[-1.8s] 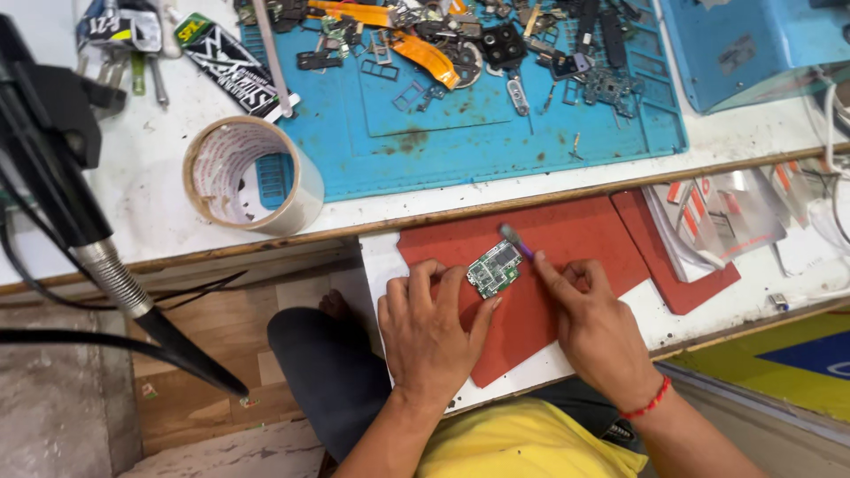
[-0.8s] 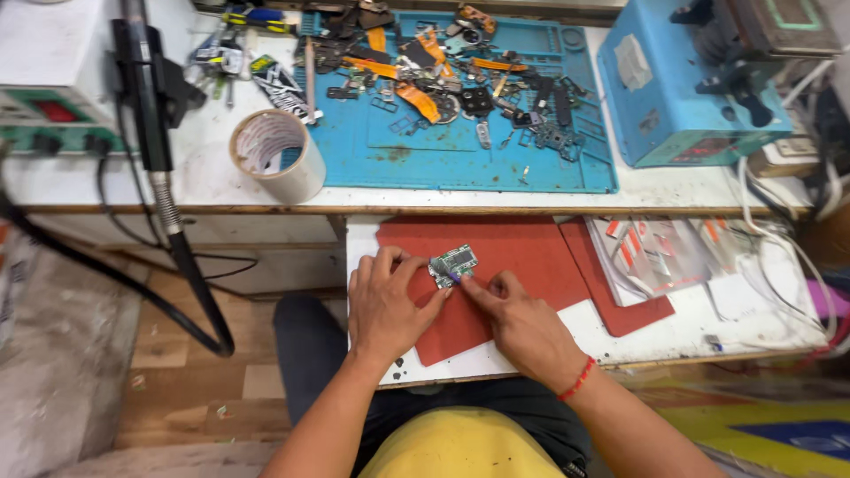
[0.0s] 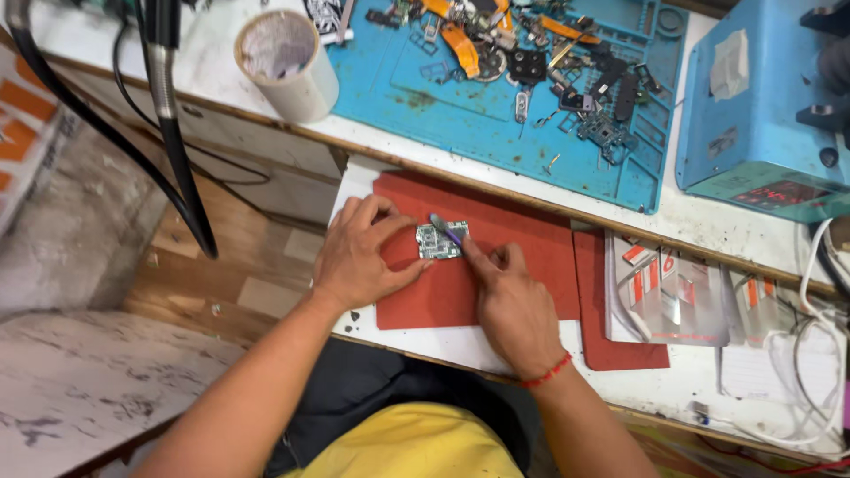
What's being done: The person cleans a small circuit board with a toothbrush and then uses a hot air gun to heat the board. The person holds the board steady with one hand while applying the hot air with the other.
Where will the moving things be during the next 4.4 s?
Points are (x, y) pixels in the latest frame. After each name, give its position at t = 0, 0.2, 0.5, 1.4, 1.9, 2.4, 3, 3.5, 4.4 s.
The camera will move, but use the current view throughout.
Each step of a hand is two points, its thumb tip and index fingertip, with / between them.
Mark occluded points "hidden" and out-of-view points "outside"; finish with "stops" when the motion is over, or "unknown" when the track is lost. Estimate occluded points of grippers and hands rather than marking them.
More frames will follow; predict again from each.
purple toothbrush: (466, 248) (473, 242) (474, 245) (442, 249) (447, 255) (464, 251) (441, 250) (438, 248) (393, 251)
small green circuit board: (442, 240) (445, 235) (440, 225) (425, 209) (428, 224) (429, 222) (436, 212) (439, 211) (429, 217)
left hand: (424, 264)/(410, 225) (427, 259)/(413, 221) (420, 252)/(409, 213) (411, 242)/(409, 191) (413, 254)/(407, 213) (413, 245)/(409, 208) (415, 241)/(411, 203) (416, 240)/(413, 200) (391, 237)/(407, 254)
right hand: (491, 279)/(468, 241) (493, 285)/(464, 239) (498, 282)/(472, 234) (454, 293)/(441, 238) (458, 294)/(450, 241) (472, 297)/(471, 241) (463, 299)/(444, 239) (457, 300)/(441, 241) (416, 271)/(436, 236)

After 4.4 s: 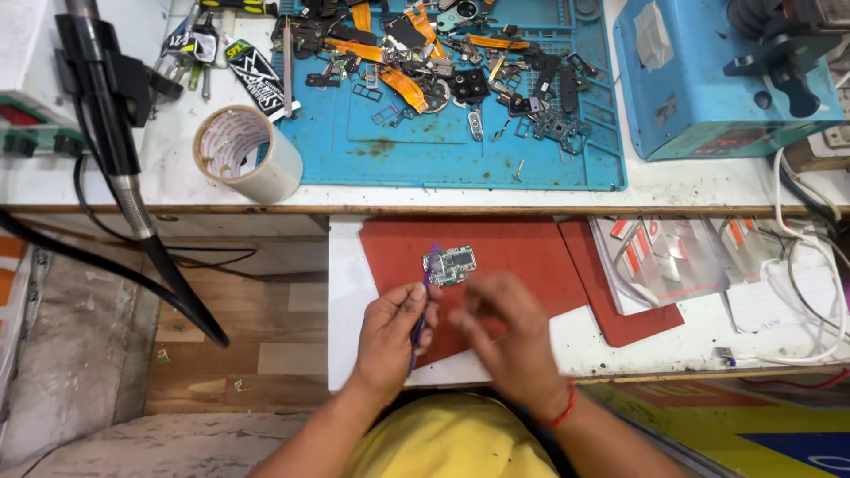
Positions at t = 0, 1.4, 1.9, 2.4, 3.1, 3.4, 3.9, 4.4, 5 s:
purple toothbrush: (424, 303) (426, 316) (427, 308) (432, 300) (419, 296) (403, 280) (416, 289) (417, 298) (394, 283)
left hand: (419, 291)/(437, 300) (410, 346)/(417, 307) (416, 322)/(426, 306) (419, 321)/(428, 302) (407, 318)/(420, 295) (394, 300)/(401, 283) (398, 311)/(412, 297) (409, 310)/(413, 301) (388, 297)/(395, 286)
right hand: (455, 317)/(463, 280) (466, 280)/(466, 244) (466, 285)/(459, 244) (468, 277)/(466, 236) (469, 272)/(464, 240) (468, 274)/(463, 245) (462, 283)/(454, 243) stops

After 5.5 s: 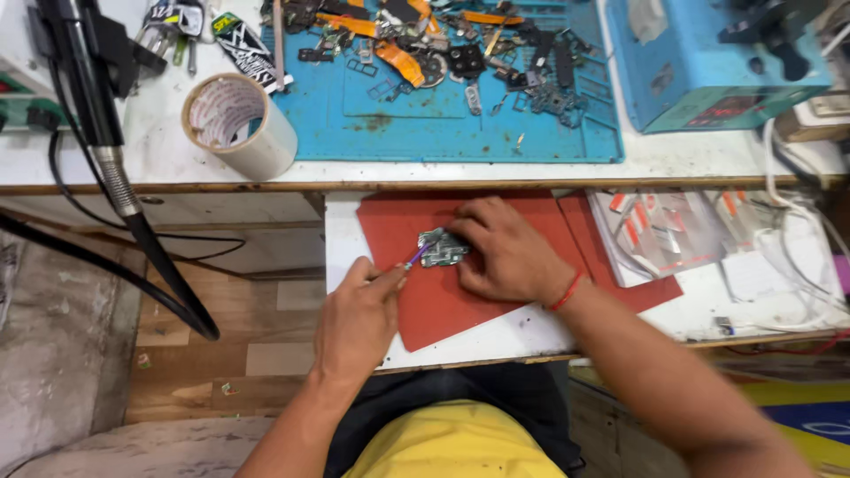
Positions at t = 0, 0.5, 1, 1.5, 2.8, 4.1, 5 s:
purple toothbrush: (404, 268) (423, 285) (440, 272) (431, 275) (426, 274) (412, 256) (415, 270)
left hand: (396, 284)/(407, 268) (418, 302)/(426, 283) (430, 294)/(442, 274) (421, 296)/(430, 279) (420, 253)/(423, 245) (410, 288)/(419, 267) (408, 301)/(419, 277)
right hand: (464, 261)/(449, 224) (471, 260)/(457, 226) (468, 258)/(461, 221) (478, 246)/(460, 221) (487, 237)/(471, 215) (479, 260)/(465, 221) (479, 259)/(466, 225)

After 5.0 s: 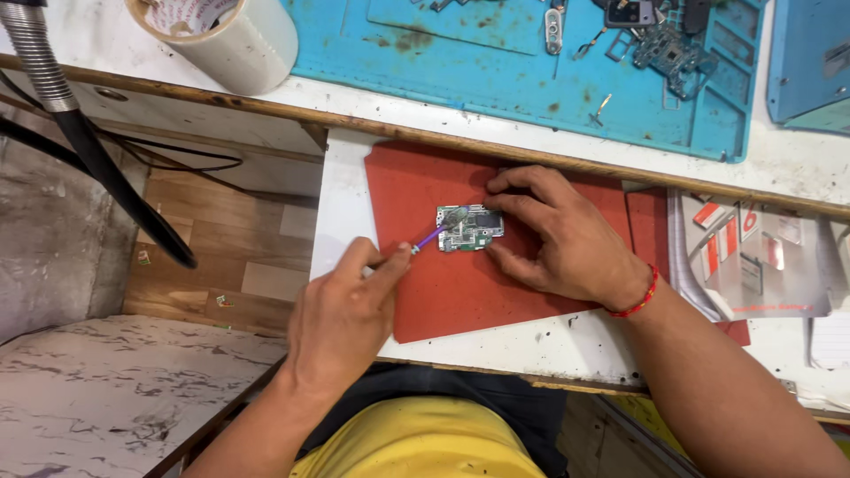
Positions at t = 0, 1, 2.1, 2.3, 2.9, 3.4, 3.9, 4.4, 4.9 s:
purple toothbrush: (409, 251) (432, 265) (405, 244) (411, 249) (424, 268) (401, 240) (397, 236) (400, 236) (409, 252)
left hand: (393, 289)/(413, 260) (405, 279)/(423, 252) (390, 277)/(407, 247) (395, 281)/(413, 255) (398, 287)/(417, 260) (397, 272)/(395, 258) (383, 265)/(401, 236) (384, 270)/(403, 240) (381, 274)/(403, 241)

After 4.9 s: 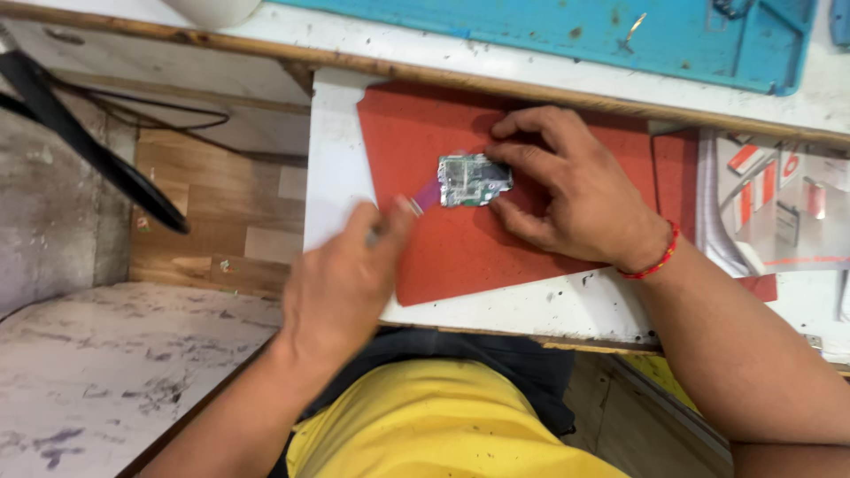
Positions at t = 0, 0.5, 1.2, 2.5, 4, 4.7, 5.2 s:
purple toothbrush: (409, 208) (394, 198) (567, 216) (549, 205) (663, 204) stops
black hot air gun with hose: hidden hidden outside hidden (383, 202) (296, 185) (283, 197)
left hand: (379, 233)/(403, 196) (394, 223)/(402, 204) (459, 218)/(441, 143) (467, 227)/(445, 152) (330, 329)/(279, 201) (331, 150)/(358, 155) (353, 165)/(371, 149)
right hand: (498, 206)/(487, 152) (482, 213)/(481, 154) (568, 243)/(566, 179) (563, 240)/(536, 181) (436, 236)/(450, 189) (511, 201)/(477, 141) (506, 198)/(493, 151)

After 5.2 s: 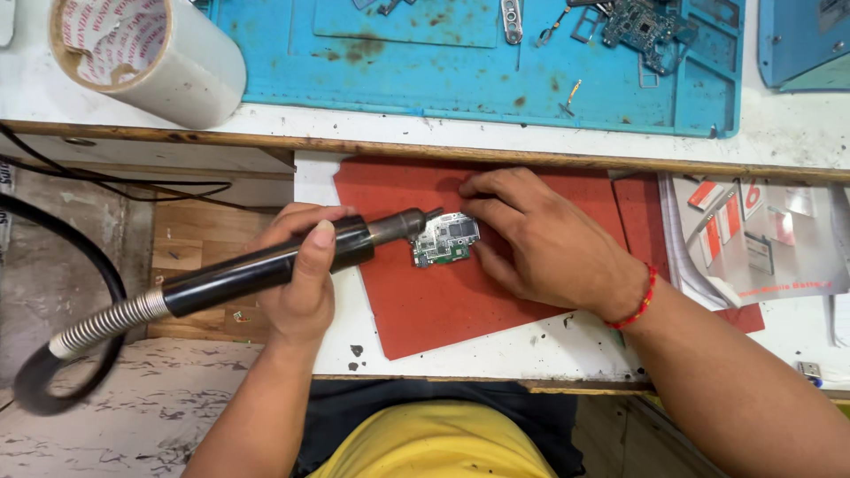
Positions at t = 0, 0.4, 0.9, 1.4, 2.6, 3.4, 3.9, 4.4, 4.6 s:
black hot air gun with hose: (286, 263) (306, 273) (300, 255) (317, 268) (323, 277) (316, 267) (325, 281) (321, 272) (323, 282)
left hand: (334, 241)/(352, 222) (345, 252)/(359, 237) (349, 238)/(361, 222) (356, 248)/(365, 228) (371, 261)/(369, 230) (361, 246)/(364, 224) (373, 259)/(375, 228) (365, 250)/(363, 221) (366, 257)/(368, 227)

